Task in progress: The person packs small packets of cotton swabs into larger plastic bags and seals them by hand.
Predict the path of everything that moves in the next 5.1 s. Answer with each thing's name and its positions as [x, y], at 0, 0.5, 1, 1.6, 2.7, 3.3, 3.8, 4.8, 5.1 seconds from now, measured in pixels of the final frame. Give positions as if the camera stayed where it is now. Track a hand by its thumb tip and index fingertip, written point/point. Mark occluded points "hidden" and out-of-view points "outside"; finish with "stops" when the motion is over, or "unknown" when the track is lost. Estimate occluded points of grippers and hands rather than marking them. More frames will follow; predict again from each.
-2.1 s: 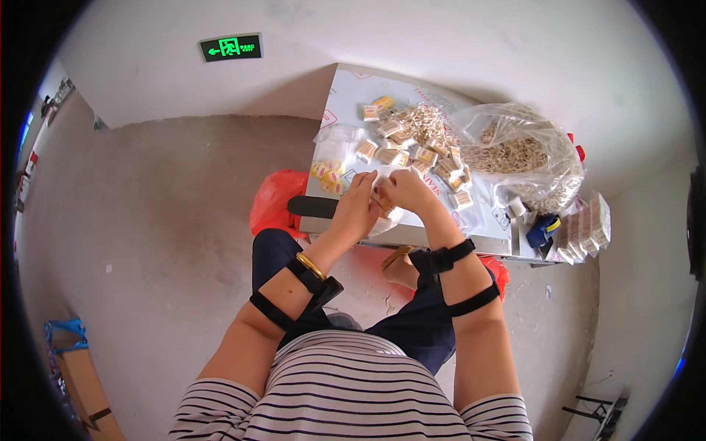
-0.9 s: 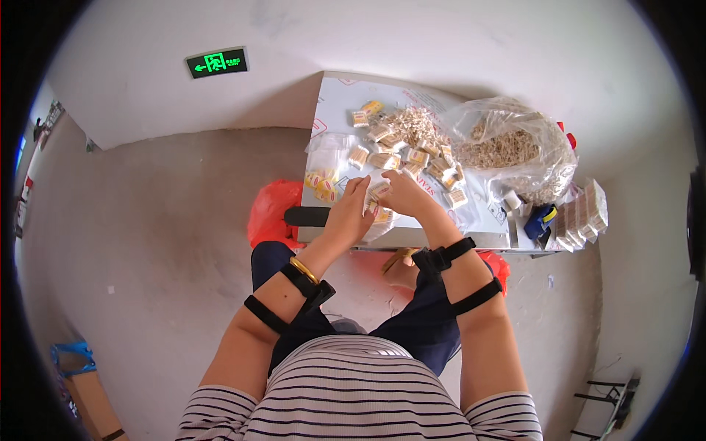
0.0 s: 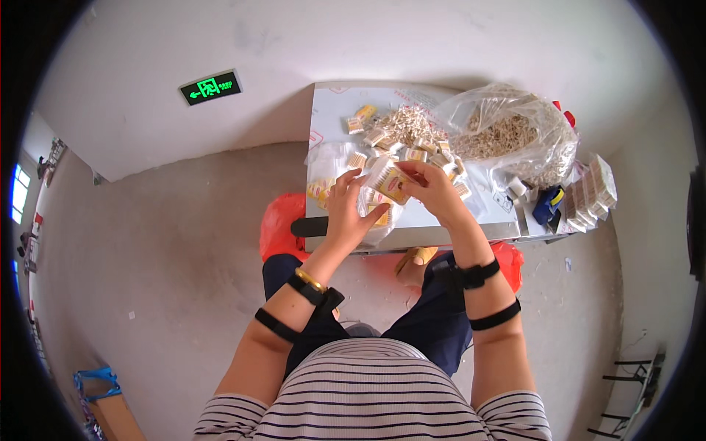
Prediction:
small cotton swab packet with yellow label: [390, 182] [391, 222] [396, 244] [393, 242] [389, 255] [380, 247] [366, 206] [382, 197] [384, 194]
left hand: [385, 207]/[366, 172] [383, 224]/[388, 205] [377, 246]/[395, 224] [379, 249]/[392, 223] [384, 258]/[391, 237] [381, 257]/[381, 233] [358, 209]/[353, 191] [381, 222]/[377, 198] [378, 222]/[378, 193]
right hand: [402, 186]/[396, 170] [406, 226]/[404, 200] [415, 239]/[403, 221] [409, 242]/[404, 218] [404, 250]/[396, 228] [391, 258]/[394, 227] [396, 223]/[395, 210] [388, 192]/[392, 191] [391, 182]/[399, 172]

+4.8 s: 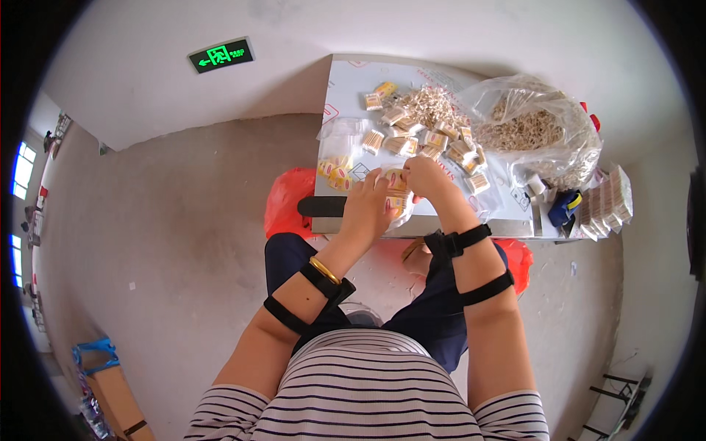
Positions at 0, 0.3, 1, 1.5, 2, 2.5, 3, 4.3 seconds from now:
left hand: [394, 209]/[392, 183] [391, 209]/[393, 178] [395, 191]/[401, 184] [386, 205]/[398, 180] [378, 201]/[390, 182] [387, 195]/[396, 185] [384, 199]/[391, 190] [402, 197]/[413, 175]
right hand: [404, 177]/[408, 177] [408, 167]/[418, 157] [414, 177]/[414, 187] [411, 178]/[410, 191] [402, 170]/[396, 183] [406, 178]/[401, 188] [423, 162]/[422, 181] [468, 140]/[467, 136]

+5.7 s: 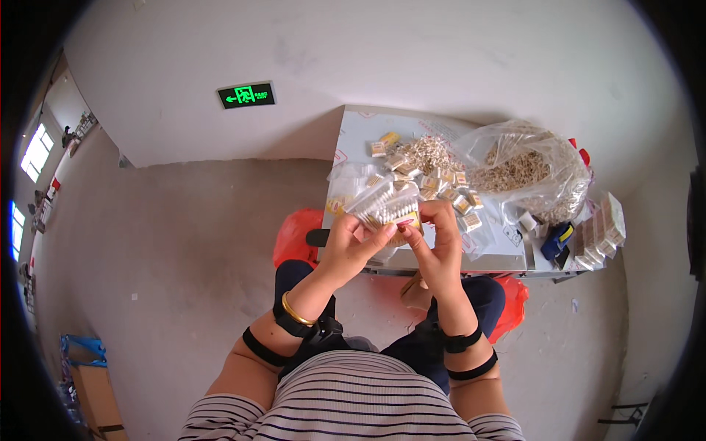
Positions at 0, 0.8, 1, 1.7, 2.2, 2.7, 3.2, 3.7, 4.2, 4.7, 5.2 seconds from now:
small cotton swab packet with yellow label: [395, 211] [405, 242] [390, 251] [399, 217] [399, 198] [383, 228] [352, 243] [350, 241] [351, 247] stops
small cotton swab packet with yellow label: [373, 202] [375, 222] [353, 246] [392, 270] [390, 262] [359, 265] [321, 281] [326, 278] [323, 284] [326, 283] [324, 289]
left hand: [390, 224]/[392, 199] [379, 243]/[385, 220] [369, 257]/[379, 231] [383, 282]/[393, 263] [376, 271]/[378, 259] [369, 263]/[368, 245] [347, 262]/[321, 257] [349, 269]/[346, 245] [349, 274]/[345, 247] [350, 276]/[347, 250] [345, 269]/[329, 254]
right hand: [400, 229]/[416, 207] [410, 253]/[414, 243] [396, 258]/[398, 250] [398, 222]/[402, 212] [404, 205]/[408, 193] [383, 237]/[384, 215] [384, 248]/[387, 223] [378, 248]/[378, 225] [380, 257]/[380, 235] [381, 257]/[383, 233] [385, 257]/[387, 237]

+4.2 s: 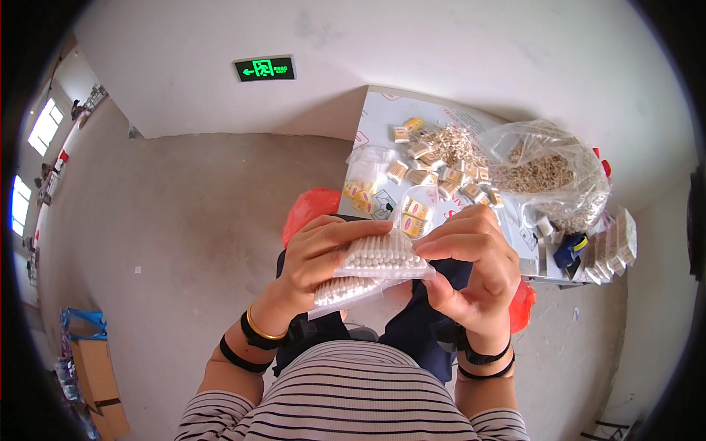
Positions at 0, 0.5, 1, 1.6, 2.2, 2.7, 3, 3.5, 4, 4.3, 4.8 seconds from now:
small cotton swab packet with yellow label: [384, 257] [386, 256] [389, 260] [390, 264] [394, 266] [395, 271] [397, 273] [397, 281] [396, 282] [393, 286] [396, 281]
small cotton swab packet with yellow label: [347, 292] [351, 292] [348, 298] [345, 303] [347, 304] [346, 308] [348, 311] stops
left hand: [376, 282]/[375, 253] [378, 285]/[378, 258] [373, 277]/[356, 260] [370, 279]/[346, 267] [375, 285]/[370, 260] [373, 288]/[362, 268] [376, 292]/[360, 271] [375, 292]/[353, 277] [375, 292]/[344, 282] [371, 293]/[351, 279] [375, 297]/[361, 275]
right hand: [418, 273]/[423, 252] [419, 273]/[427, 250] [423, 274]/[430, 254] [416, 280]/[423, 260] [412, 284]/[424, 261] [414, 286]/[425, 266] [416, 289]/[429, 269] [409, 297]/[423, 274] [409, 297]/[421, 277] [407, 303]/[418, 283] [409, 293]/[421, 275]

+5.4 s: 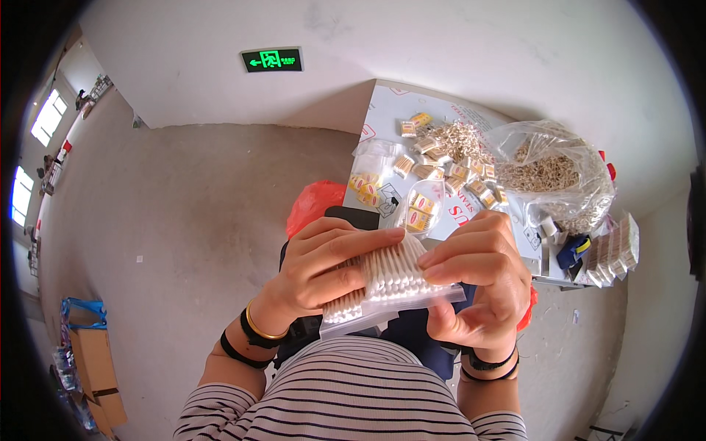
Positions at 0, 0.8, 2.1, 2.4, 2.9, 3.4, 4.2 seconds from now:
left hand: [383, 291]/[366, 269] [378, 290]/[372, 262] [376, 292]/[357, 273] [378, 291]/[360, 272] [377, 290]/[362, 272] [375, 292]/[363, 272] [373, 288]/[351, 274]
right hand: [418, 289]/[431, 270] [409, 293]/[426, 266] [404, 301]/[418, 280] [404, 300]/[411, 284] [403, 300]/[413, 285] unknown

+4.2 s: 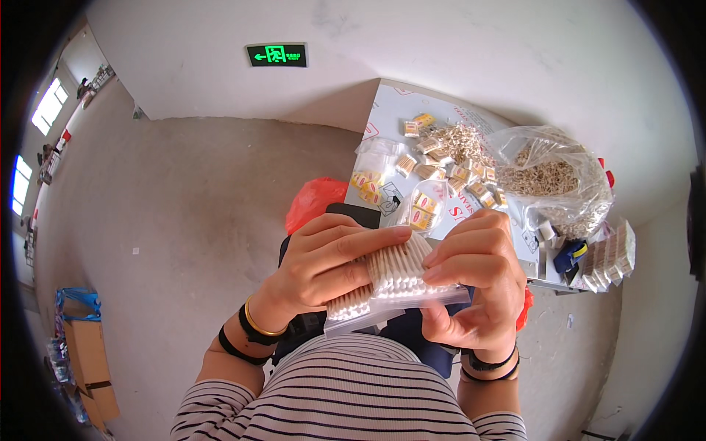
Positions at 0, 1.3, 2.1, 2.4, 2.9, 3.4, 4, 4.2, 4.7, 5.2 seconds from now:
left hand: [383, 283]/[361, 268] [381, 283]/[375, 269] [380, 281]/[375, 268] [378, 279]/[372, 268] stops

